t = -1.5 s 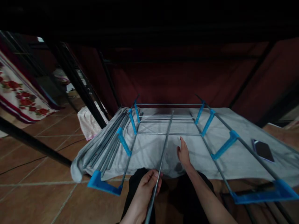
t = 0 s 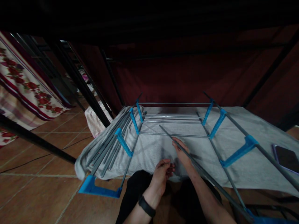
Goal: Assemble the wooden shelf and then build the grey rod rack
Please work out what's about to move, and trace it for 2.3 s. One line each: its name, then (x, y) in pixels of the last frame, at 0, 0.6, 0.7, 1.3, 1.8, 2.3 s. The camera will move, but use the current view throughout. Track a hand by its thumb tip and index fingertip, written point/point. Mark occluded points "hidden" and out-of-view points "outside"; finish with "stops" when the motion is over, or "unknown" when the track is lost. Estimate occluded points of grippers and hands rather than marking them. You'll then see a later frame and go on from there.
grey metal rod: (194, 162) (193, 137) (189, 134) (177, 126) (179, 125) (173, 125)
left hand: (171, 163)/(170, 161) (150, 142)/(148, 139) (150, 139)/(148, 137) (153, 132)/(150, 130) (156, 127)/(154, 125) (150, 122)/(151, 120)
right hand: (174, 144)/(172, 139) (170, 131)/(169, 128) (168, 129)/(168, 127) (171, 124)/(171, 125) (178, 125)/(179, 126) (172, 126)/(173, 126)

